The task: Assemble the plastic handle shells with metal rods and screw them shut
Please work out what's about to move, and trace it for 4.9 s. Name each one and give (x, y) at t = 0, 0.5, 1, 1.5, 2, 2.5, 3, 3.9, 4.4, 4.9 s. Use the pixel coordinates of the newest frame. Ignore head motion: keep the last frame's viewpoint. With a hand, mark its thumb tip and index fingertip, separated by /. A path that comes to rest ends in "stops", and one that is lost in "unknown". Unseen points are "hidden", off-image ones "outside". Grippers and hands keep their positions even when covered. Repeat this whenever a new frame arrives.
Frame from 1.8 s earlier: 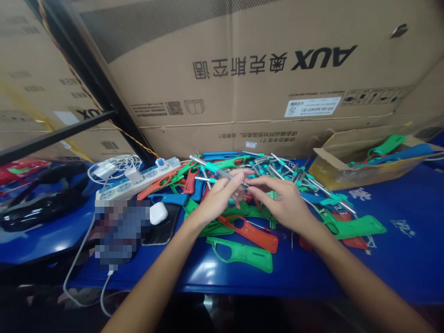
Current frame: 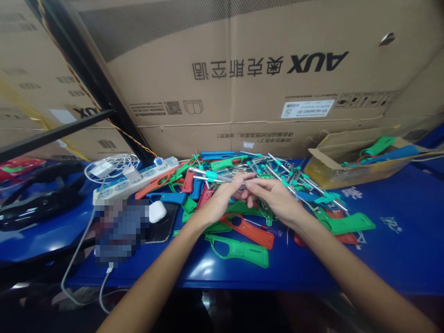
metal rod with teal collar and wires: (222, 178) (214, 207) (207, 228) (200, 246) (193, 251) (193, 249) (194, 248) (202, 253) (207, 258) (208, 259)
green plastic handle shell: (240, 250) (240, 250) (240, 250) (240, 250) (240, 250) (240, 250) (231, 253) (239, 255) (245, 261) (247, 262)
left hand: (243, 177)/(259, 176) (239, 248)/(246, 239) (218, 284)/(235, 266) (202, 252)/(212, 244) (205, 247)/(213, 244) (202, 255)/(208, 241) (197, 253)/(212, 244) (205, 260)/(223, 254) (211, 267)/(230, 263) (214, 267)/(231, 261)
right hand: (245, 184)/(244, 196) (244, 209)/(252, 231) (230, 267)/(235, 279) (248, 262)/(247, 252) (246, 258)/(243, 258) (248, 258)/(245, 259) (245, 260)/(239, 263) (255, 261)/(247, 265) (261, 265)/(256, 269) (262, 265)/(257, 269)

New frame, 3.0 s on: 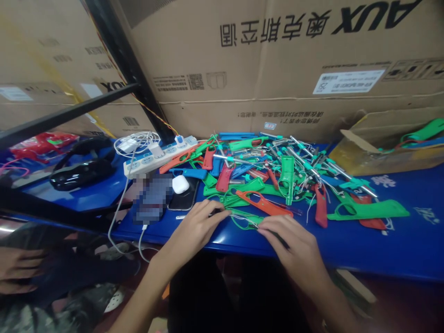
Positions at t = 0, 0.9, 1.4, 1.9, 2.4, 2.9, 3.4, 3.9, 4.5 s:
metal rod with teal collar and wires: (216, 216) (224, 220) (228, 225) (229, 226) (230, 227) stops
green plastic handle shell: (254, 221) (261, 221) (266, 225) (269, 227) (270, 228) (271, 228) (271, 227) (275, 227) (277, 228)
left hand: (218, 220)/(233, 214) (227, 226)/(244, 223) (233, 233)/(250, 230) (235, 233)/(251, 229) (235, 235)/(253, 229) (234, 233)/(251, 229) (242, 231)/(255, 228) (241, 232)/(256, 228) (243, 232)/(252, 229)
right hand: (265, 229)/(259, 231) (275, 231)/(266, 234) (280, 235)/(274, 239) (280, 236)/(275, 239) (280, 237)/(273, 238) (280, 236)/(275, 239) (283, 239)/(276, 241) (290, 245)/(277, 241) (286, 249)/(278, 234)

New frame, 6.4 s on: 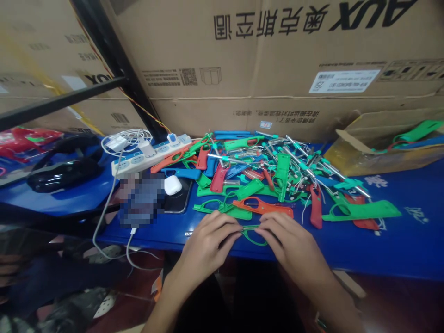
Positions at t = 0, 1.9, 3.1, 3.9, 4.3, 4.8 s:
green plastic handle shell: (259, 233) (272, 234) (279, 232) (276, 228) stops
left hand: (239, 235)/(245, 232) (239, 234)/(244, 226) (261, 227)/(263, 226) (265, 230)/(257, 233) (264, 228)/(259, 230) (266, 225)/(264, 227)

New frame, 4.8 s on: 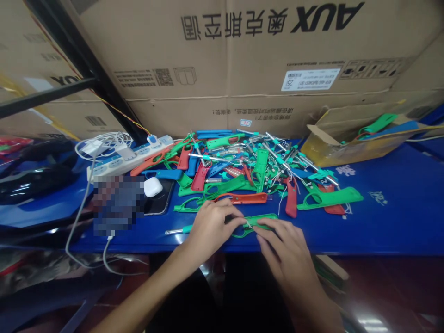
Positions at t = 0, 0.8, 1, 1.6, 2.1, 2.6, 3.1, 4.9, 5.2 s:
left hand: (245, 220)/(243, 222) (235, 226)/(239, 221) (238, 223)/(238, 224) (237, 226)/(239, 224) (239, 222)/(239, 224) (241, 219)/(240, 220) (230, 230)/(234, 222) (225, 229)/(228, 220) (225, 230)/(227, 221)
right hand: (262, 237)/(253, 231) (249, 239)/(246, 222) (250, 239)/(248, 224) (251, 237)/(248, 224) (250, 238)/(248, 225) (250, 236)/(247, 224) (245, 233)/(247, 225) unknown

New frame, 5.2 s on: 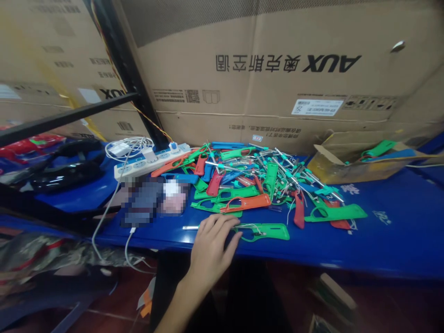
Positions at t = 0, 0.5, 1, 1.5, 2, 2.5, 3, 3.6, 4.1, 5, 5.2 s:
small teal plastic trigger: hidden hidden hidden (222, 220) (236, 229) (243, 223) (249, 232) (287, 233) (257, 228) (251, 230) (252, 230)
left hand: (238, 232)/(240, 224) (233, 221)/(236, 214) (238, 180)/(240, 185) (232, 221)/(230, 212) (238, 226)/(240, 229) (238, 229)/(247, 223) (239, 229)/(248, 233) (277, 237)/(287, 229) (247, 229)/(256, 226) (245, 225)/(242, 231) (249, 226)/(243, 230)

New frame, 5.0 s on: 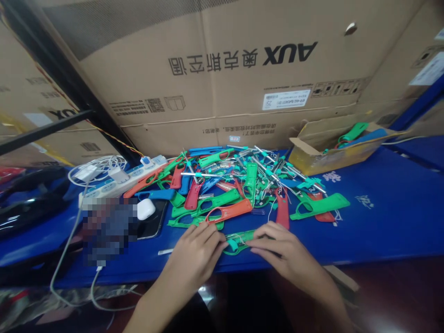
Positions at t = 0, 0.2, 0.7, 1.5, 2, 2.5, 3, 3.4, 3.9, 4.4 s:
green plastic handle shell: (244, 240) (246, 239) (245, 239) (246, 240) (245, 240) (244, 240) (235, 239) (226, 241) (223, 244) (224, 246)
left hand: (224, 240)/(223, 246) (228, 240)/(224, 245) (229, 239)/(225, 243) (232, 240)/(228, 241) (223, 238)/(232, 237) (219, 242)/(227, 229) (225, 249)/(226, 236) (226, 249)/(224, 237) stops
right hand: (253, 249)/(242, 247) (253, 249)/(241, 248) (254, 248)/(242, 249) (254, 248)/(245, 250) (254, 247)/(246, 248) (253, 246)/(244, 247) (237, 247)/(230, 241) (231, 238)/(232, 241) (227, 234)/(233, 240) (229, 234)/(229, 242)

